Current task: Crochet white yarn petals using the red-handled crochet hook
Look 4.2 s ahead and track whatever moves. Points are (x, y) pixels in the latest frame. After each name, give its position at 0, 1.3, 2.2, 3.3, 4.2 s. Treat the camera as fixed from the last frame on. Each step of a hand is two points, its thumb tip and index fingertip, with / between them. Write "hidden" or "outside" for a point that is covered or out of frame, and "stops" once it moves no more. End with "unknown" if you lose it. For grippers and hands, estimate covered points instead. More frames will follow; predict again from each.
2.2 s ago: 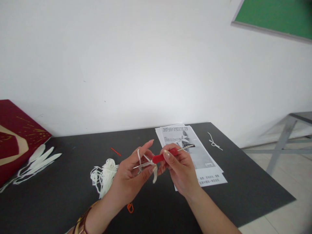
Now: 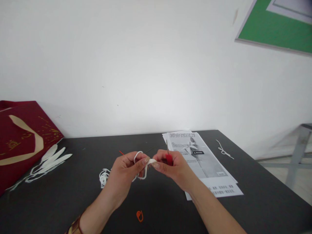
red-handled crochet hook: (169, 159) (175, 164) (176, 163) (175, 165) (176, 165)
white crochet petal in progress: (152, 161) (154, 167) stops
left hand: (150, 158)/(149, 164) (150, 163)/(148, 176) (150, 163)/(149, 174) (151, 165)/(150, 172) (150, 166)/(148, 174)
right hand: (152, 165)/(154, 168) (154, 168)/(156, 168) (159, 168)/(155, 167) (153, 171)/(154, 173) (155, 170)/(154, 173)

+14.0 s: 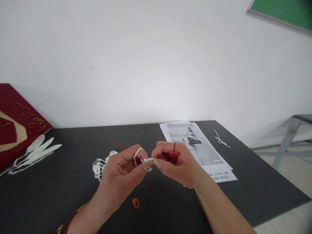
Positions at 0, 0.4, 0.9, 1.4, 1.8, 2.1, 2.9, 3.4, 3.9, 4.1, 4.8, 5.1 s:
red-handled crochet hook: (174, 156) (176, 157) (177, 158) (176, 157) (176, 157) (177, 157) (176, 157) (174, 157) (175, 155) (176, 154) (191, 152) (188, 160)
white crochet petal in progress: (151, 161) (152, 161) (152, 162) (151, 163) (151, 164) (152, 163) (153, 163) (152, 164) (151, 157) (150, 155) (144, 158) (130, 157)
left hand: (153, 160)/(147, 167) (153, 159)/(146, 169) (152, 161)/(146, 169) (152, 161)/(146, 168) (151, 161)/(146, 168) (148, 157)/(146, 166) (146, 157)/(146, 169) (147, 156)/(146, 171) (149, 159)/(150, 152) (149, 156)/(149, 151) (140, 145)/(140, 149) (138, 143)/(139, 149)
right hand: (151, 163)/(154, 166) (153, 164)/(154, 166) (153, 165)/(154, 167) (153, 165)/(153, 168) (153, 165)/(154, 169) (154, 166)/(155, 168) (151, 170)/(157, 170) (150, 169)/(156, 168) (151, 160)/(154, 162) (151, 157)/(150, 162) (176, 146)/(176, 144) (172, 152)/(170, 151)

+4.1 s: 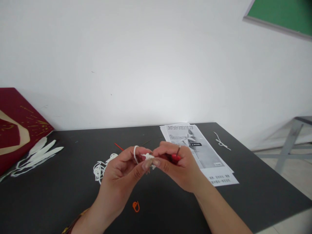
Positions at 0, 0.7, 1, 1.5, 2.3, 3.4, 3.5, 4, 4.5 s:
red-handled crochet hook: (176, 157) (190, 156) (188, 163) (185, 169) (180, 177) (178, 181) (177, 181) (177, 183) (176, 183)
white crochet petal in progress: (150, 158) (144, 161) (131, 160) (131, 163) (131, 162) (127, 163) stops
left hand: (149, 159)/(150, 154) (141, 148)/(141, 152) (139, 146)/(140, 152) (137, 147)/(137, 149) (139, 148)/(137, 154) (135, 147)/(134, 153) stops
right hand: (151, 160)/(150, 165) (176, 149)/(175, 148) (172, 155)/(169, 154) (167, 163)/(165, 158) (162, 170)/(157, 168) (161, 172)/(155, 169) (161, 172)/(154, 169) stops

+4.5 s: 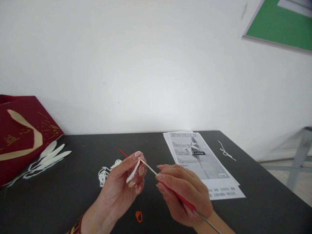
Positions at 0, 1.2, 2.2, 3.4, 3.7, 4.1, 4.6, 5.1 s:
red-handled crochet hook: (178, 194) (171, 199) (173, 162) (175, 158) (173, 159) (175, 157) (169, 161) (166, 161)
white crochet petal in progress: (134, 172) (130, 171) (145, 170) (145, 176) (145, 177) (147, 178) (148, 178) (148, 174)
left hand: (143, 156)/(140, 164) (141, 154)/(139, 163) (152, 161)/(152, 160) (152, 165)/(148, 144) (151, 165)/(140, 136) (153, 167)/(148, 143) (154, 164)/(134, 134) (154, 164)/(156, 152)
right hand: (163, 183)/(157, 181) (156, 189)/(148, 185) (166, 158)/(164, 156) (171, 152)/(168, 153) (167, 152)/(165, 156) (170, 151)/(168, 154) (163, 156)/(161, 158) (158, 156)/(155, 157)

